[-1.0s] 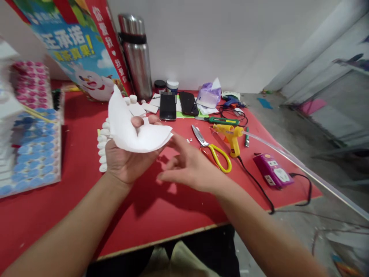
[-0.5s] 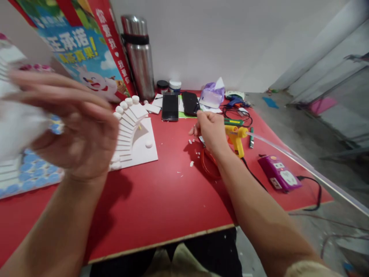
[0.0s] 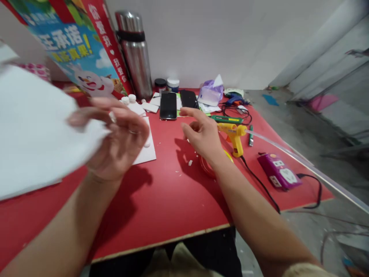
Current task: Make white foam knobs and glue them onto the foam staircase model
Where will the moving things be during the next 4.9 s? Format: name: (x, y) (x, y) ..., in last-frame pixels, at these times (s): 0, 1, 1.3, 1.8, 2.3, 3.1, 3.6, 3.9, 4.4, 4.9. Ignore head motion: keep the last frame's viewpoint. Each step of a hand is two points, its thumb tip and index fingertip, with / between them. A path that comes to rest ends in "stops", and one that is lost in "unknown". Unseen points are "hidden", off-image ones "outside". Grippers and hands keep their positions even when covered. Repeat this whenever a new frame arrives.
white tissue sheet: (43, 135) (175, 147) (179, 145) (181, 156) (182, 159) (192, 175) (208, 211) (217, 205) (209, 212) (204, 207)
left hand: (91, 98)/(107, 109) (175, 139)/(171, 134) (173, 140)/(171, 143) (179, 147)/(178, 147) (178, 151)/(170, 161) (186, 164)/(177, 172) (200, 199)/(198, 203) (208, 210)/(208, 213) (201, 196)/(199, 201) (197, 179)/(196, 170)
right hand: (184, 126)/(178, 110) (177, 129)/(183, 143) (180, 140)/(182, 141) (175, 144)/(175, 133) (182, 122)/(188, 130) (139, 123)/(141, 127) (203, 153)/(209, 164) (193, 147)/(187, 144) (199, 179)/(182, 171) (193, 149)/(192, 151)

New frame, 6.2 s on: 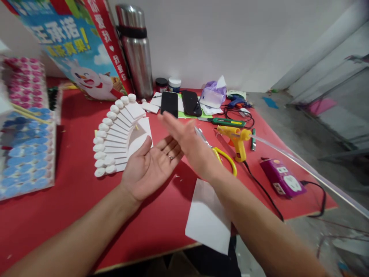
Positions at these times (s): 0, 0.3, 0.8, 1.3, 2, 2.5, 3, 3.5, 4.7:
left hand: (158, 135)/(175, 134) (166, 140)/(179, 141) (183, 153)/(182, 156) (183, 154)/(183, 144) (184, 158)/(187, 158) (180, 152)/(177, 158) (176, 147)/(175, 147) (172, 143)/(173, 141) (146, 123)/(168, 124)

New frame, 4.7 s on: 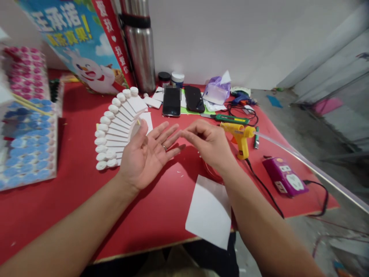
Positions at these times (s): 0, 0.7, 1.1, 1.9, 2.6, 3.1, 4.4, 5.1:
white tissue sheet: (209, 212) (209, 212) (209, 212) (209, 212) (204, 204) (174, 146) (174, 153) (175, 153)
left hand: (149, 116)/(171, 119) (150, 124)/(153, 117) (146, 122)/(143, 112) (141, 122)/(144, 115) (197, 186)/(192, 189) (171, 138)/(170, 138) (176, 142)/(172, 148) (173, 142)/(173, 150)
right hand: (183, 131)/(185, 139) (194, 118)/(202, 140) (196, 124)/(200, 134) (191, 129)/(186, 129) (197, 121)/(193, 125) (175, 138)/(181, 135) (178, 142)/(174, 141) (173, 144)/(176, 147)

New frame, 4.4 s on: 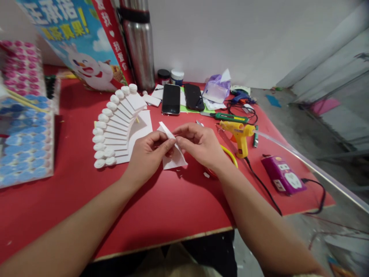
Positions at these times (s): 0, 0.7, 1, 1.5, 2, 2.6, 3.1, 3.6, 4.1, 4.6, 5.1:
white tissue sheet: (173, 151) (174, 151) (179, 140) (170, 156) (185, 175) (173, 180) (175, 182) (179, 183) (185, 170) (180, 144) (183, 152)
left hand: (176, 139)/(171, 146) (172, 140)/(172, 148) (169, 140)/(168, 148) (156, 138)/(161, 135) (177, 146)/(174, 152) (177, 139)/(175, 139) (175, 140)/(174, 144) (168, 129)/(164, 143) (173, 134)/(174, 136) (169, 134)/(165, 130) (163, 131)/(164, 127)
right hand: (177, 140)/(174, 139) (172, 142)/(175, 145) (186, 130)/(188, 138) (206, 115)/(205, 119) (180, 134)/(186, 143) (171, 136)/(180, 151) (169, 138)/(180, 154) (172, 139)/(172, 135) (181, 149)/(184, 137) (187, 144)/(181, 135) (192, 142)/(186, 130)

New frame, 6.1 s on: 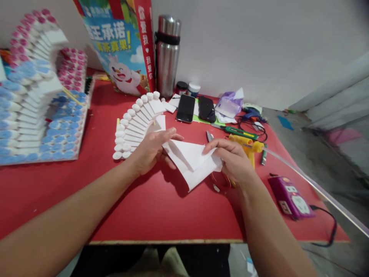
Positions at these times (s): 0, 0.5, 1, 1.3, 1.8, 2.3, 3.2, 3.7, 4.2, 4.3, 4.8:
white tissue sheet: (193, 162) (194, 167) (203, 169) (206, 170) (210, 171) (195, 172) (209, 169) (195, 188) (215, 185) stops
left hand: (179, 133)/(184, 140) (185, 144)/(180, 147) (184, 145)/(183, 145) (184, 145)/(183, 146) (179, 148)/(183, 146) (181, 152)/(184, 146) (182, 149)/(186, 144) (184, 154)/(187, 153) (188, 158)/(190, 156) (188, 158)/(189, 156) (187, 159)/(189, 160)
right hand: (210, 152)/(206, 153) (201, 152)/(199, 148) (203, 156)/(205, 152) (204, 153)/(203, 150) (212, 156)/(208, 151) (226, 146)/(215, 145) (203, 159)/(200, 151) (216, 141)/(200, 151) (185, 156)/(186, 165) (183, 157)/(187, 167) (184, 159)/(194, 166)

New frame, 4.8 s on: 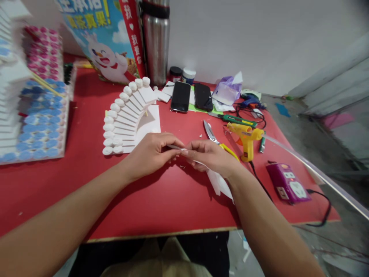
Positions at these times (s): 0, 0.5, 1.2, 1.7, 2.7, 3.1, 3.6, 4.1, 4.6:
white tissue sheet: (214, 178) (214, 179) (209, 176) (198, 162) (205, 180) (205, 184) (205, 185) (208, 184) (205, 181)
left hand: (183, 150)/(185, 152) (180, 149)/(181, 152) (176, 145)/(179, 162) (176, 150)/(176, 156) (181, 149)/(179, 156) (180, 150)/(174, 158) (174, 156)/(173, 159) (183, 152)/(184, 145) (187, 149)/(193, 146)
right hand: (179, 151)/(190, 158) (182, 147)/(189, 154) (186, 154)/(185, 159) (184, 151)/(183, 152) (182, 148)/(190, 152) (182, 150)/(186, 156) (180, 149)/(183, 156) (178, 147)/(184, 153) (185, 144)/(188, 147)

